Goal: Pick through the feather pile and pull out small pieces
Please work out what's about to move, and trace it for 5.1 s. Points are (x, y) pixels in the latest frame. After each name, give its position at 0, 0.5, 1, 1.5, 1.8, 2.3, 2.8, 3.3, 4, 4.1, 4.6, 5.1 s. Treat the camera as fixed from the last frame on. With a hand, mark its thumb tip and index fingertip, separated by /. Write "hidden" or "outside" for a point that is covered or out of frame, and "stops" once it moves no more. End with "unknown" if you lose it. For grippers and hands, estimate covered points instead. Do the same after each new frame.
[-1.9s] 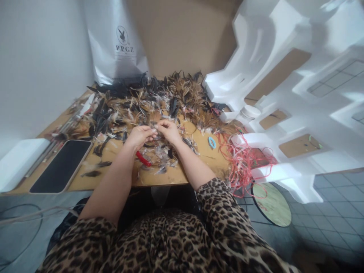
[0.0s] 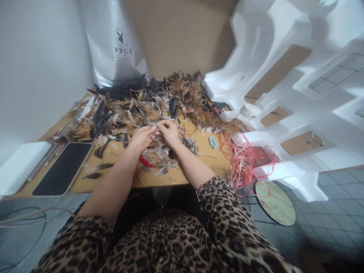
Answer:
small bunch of brown feathers: (153, 121) (153, 121) (152, 119) (135, 112) (135, 111) (136, 112) (145, 114) (151, 122) (147, 116) (148, 117) (152, 120) (154, 123)
left hand: (157, 128)/(156, 128) (158, 130)/(157, 131) (157, 129)/(156, 131) (141, 120)/(142, 120) (139, 119)/(139, 121) (140, 119)/(141, 120) (148, 124)/(146, 129) (154, 130)/(152, 133) (150, 124)/(150, 127) (152, 125)/(152, 127) (154, 128)/(153, 129) (159, 132)/(157, 135)
right hand: (159, 124)/(158, 125) (156, 126)/(157, 127) (156, 125)/(157, 126) (154, 141)/(154, 141) (155, 136)/(155, 138) (150, 142)/(153, 141) (162, 134)/(161, 133) (165, 125)/(166, 127) (157, 123)/(162, 131) (155, 124)/(160, 132) (158, 122)/(165, 128) (158, 124)/(164, 127)

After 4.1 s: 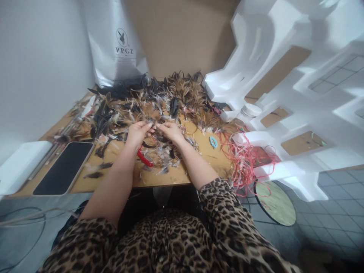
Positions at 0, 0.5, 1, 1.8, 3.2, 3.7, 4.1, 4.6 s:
small bunch of brown feathers: (149, 117) (153, 120) (155, 123) (154, 121) (147, 116) (147, 117) (147, 117) (153, 121)
left hand: (153, 125)/(153, 126) (155, 128)/(154, 129) (160, 132)/(158, 134) (156, 129)/(157, 130) (152, 124)/(152, 127) (152, 125)/(152, 127) (153, 125)/(153, 127) (157, 130)/(157, 131)
right hand: (156, 124)/(161, 132) (159, 121)/(166, 127) (159, 123)/(165, 127) (158, 123)/(160, 126) (168, 141)/(168, 141) (161, 135)/(161, 135) (167, 141)/(165, 139) (166, 128)/(168, 128)

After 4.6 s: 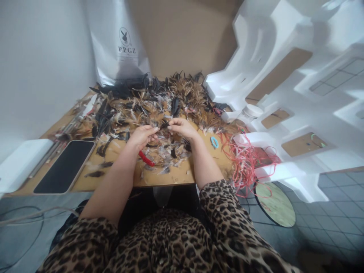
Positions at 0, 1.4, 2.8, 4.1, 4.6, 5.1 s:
small bunch of brown feathers: (155, 121) (154, 119) (140, 110) (151, 118) (154, 119) (155, 121)
left hand: (158, 130)/(158, 130) (156, 127)/(156, 126) (145, 119)/(144, 121) (155, 126)/(154, 126) (156, 128)/(155, 128) (157, 129)/(158, 129)
right hand: (168, 128)/(170, 128) (163, 121)/(166, 124) (160, 130)/(159, 131) (163, 124)/(164, 125) (158, 126)/(159, 128) (160, 124)/(163, 127)

